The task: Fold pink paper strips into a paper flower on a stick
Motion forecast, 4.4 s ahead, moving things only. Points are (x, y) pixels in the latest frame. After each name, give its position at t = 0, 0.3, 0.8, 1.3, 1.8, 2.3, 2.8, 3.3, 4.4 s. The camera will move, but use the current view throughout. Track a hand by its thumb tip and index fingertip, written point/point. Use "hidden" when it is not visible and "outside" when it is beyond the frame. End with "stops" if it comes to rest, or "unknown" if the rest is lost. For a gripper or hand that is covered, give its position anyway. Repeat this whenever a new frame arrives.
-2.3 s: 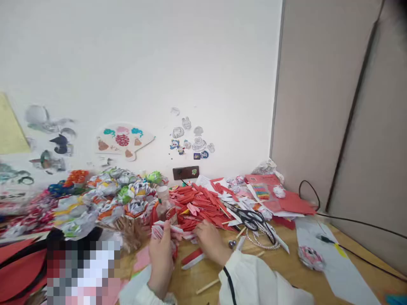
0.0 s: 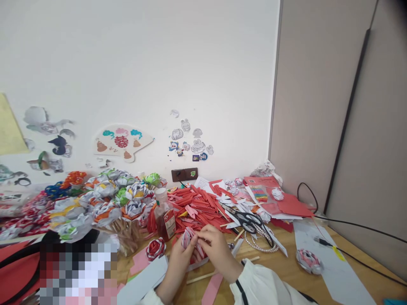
bundle of folded pink and white paper strips: (191, 241) (187, 240) (169, 231) (189, 241) (187, 242) (175, 240) (174, 240) (181, 242) (183, 241)
folded white paper strip: hidden hidden (193, 243) (194, 229) hidden hidden hidden hidden hidden
left hand: (199, 234)/(196, 245) (195, 230)/(194, 241) (173, 223)/(176, 231) (196, 231)/(195, 242) (194, 231)/(194, 244) (186, 228)/(187, 227) (186, 228)/(182, 224) (186, 227)/(189, 219) (186, 230)/(192, 226)
right hand: (199, 239)/(191, 236) (198, 238)/(191, 229) (200, 249)/(197, 252) (202, 234)/(195, 227) (195, 241)/(189, 237) (195, 241)/(188, 238) (194, 242)/(186, 239) (203, 239)/(194, 230) (193, 254)/(182, 245)

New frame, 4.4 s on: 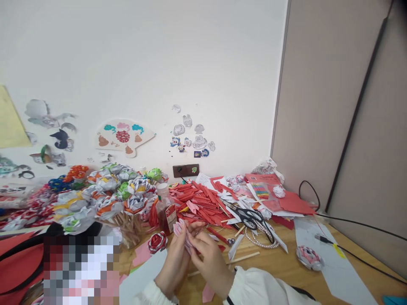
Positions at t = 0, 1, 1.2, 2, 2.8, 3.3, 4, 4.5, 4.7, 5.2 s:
bundle of folded pink and white paper strips: (184, 236) (181, 237) (182, 237) (189, 238) (192, 235) (191, 233) (200, 234) (202, 236) (204, 235) (204, 233)
left hand: (187, 225)/(193, 222) (184, 222)/(194, 220) (185, 222)/(196, 220) (192, 227)/(202, 221) (189, 225)/(198, 223) (196, 225)/(191, 238) (201, 236)/(202, 235) (205, 237)/(208, 237) (201, 234)/(205, 234) (201, 231)/(202, 236)
right hand: (194, 248)/(183, 239) (189, 254)/(181, 241) (190, 247)/(183, 239) (190, 247)/(189, 245) (193, 246)/(187, 234) (204, 237)/(197, 234) (204, 233)/(203, 235) (203, 239)/(206, 237) (204, 240)/(203, 234) (208, 234)/(205, 231)

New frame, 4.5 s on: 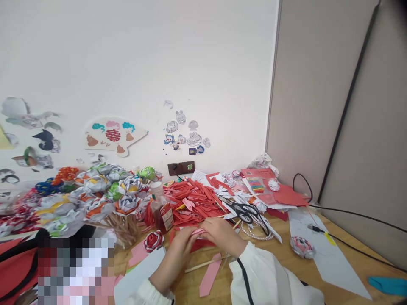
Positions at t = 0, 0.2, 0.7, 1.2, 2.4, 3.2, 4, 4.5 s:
bundle of folded pink and white paper strips: (198, 232) (200, 231) (200, 229) (197, 231) (184, 221) (180, 218) (194, 223) (195, 222)
left hand: (201, 233)/(204, 233) (197, 231)/(201, 230) (197, 228)/(198, 233) (197, 232)/(200, 229) (187, 222)/(187, 233) (184, 220)/(190, 220) (194, 229)/(197, 229) (195, 231)/(198, 223)
right hand: (199, 236)/(203, 233) (200, 236)/(200, 231) (204, 230)/(201, 228) (205, 229)/(204, 231) (225, 207)/(222, 209) (201, 224)/(200, 229) (200, 225)/(195, 212) (201, 220)/(197, 214)

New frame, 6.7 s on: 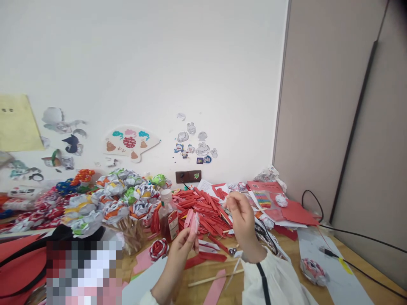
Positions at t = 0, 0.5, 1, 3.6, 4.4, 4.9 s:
bundle of folded pink and white paper strips: (194, 229) (201, 234) (196, 228) (198, 230) (213, 250) (211, 249)
left hand: (198, 231)/(198, 242) (203, 236)/(202, 248) (198, 232)/(196, 242) (191, 243)/(199, 242) (211, 251)/(210, 265) (207, 253)/(207, 252)
right hand: (227, 202)/(219, 206) (204, 223)/(204, 226) (207, 225)/(209, 233) (189, 234)/(186, 233) (213, 252)/(212, 252) (210, 237)/(202, 240)

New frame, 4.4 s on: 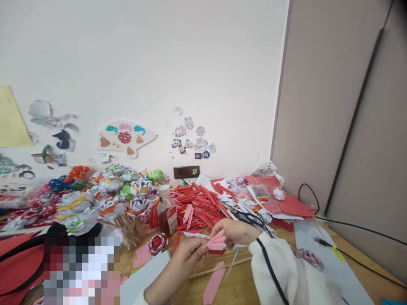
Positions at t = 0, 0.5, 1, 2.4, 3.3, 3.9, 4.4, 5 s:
bundle of folded pink and white paper strips: (212, 243) (210, 243) (202, 234) (190, 224) (202, 213) (208, 214) (210, 213) (216, 220)
black-handled scissors: (247, 218) (247, 218) (247, 218) hidden (220, 219) (221, 220) (234, 206) (236, 204)
left hand: (210, 244)/(209, 258) (206, 247)/(206, 245) (205, 238)/(203, 243) (194, 224)/(193, 225) (209, 209)/(207, 212) (212, 210)/(208, 216) (213, 209)/(212, 215) (218, 221)/(217, 223)
right hand: (213, 245)/(211, 246) (209, 231)/(201, 234) (205, 240)/(200, 237) unknown

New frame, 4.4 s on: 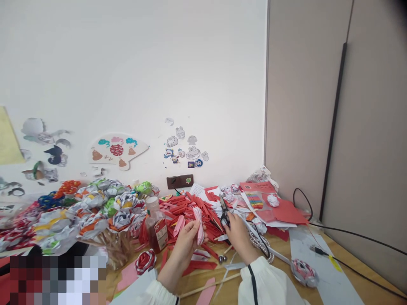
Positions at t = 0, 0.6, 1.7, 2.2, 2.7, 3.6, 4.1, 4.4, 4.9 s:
bundle of folded pink and white paper strips: (199, 225) (205, 232) (200, 227) (200, 241) (202, 243) (207, 243) (208, 246) (208, 244) (207, 232)
left hand: (202, 220)/(201, 227) (206, 233)/(206, 236) (210, 235)/(207, 227) (206, 240)/(207, 238) (207, 242)/(210, 241) (211, 239)/(209, 247) (213, 242)/(208, 251) (213, 239)/(214, 252) (209, 239)/(206, 241)
right hand: (227, 222)/(224, 214) (206, 228)/(205, 230) (210, 223)/(205, 224) (211, 229)/(206, 234) (209, 228)/(209, 237) (212, 236)/(209, 237) (212, 237)/(210, 239) (212, 234)/(210, 235) (216, 229)/(209, 219)

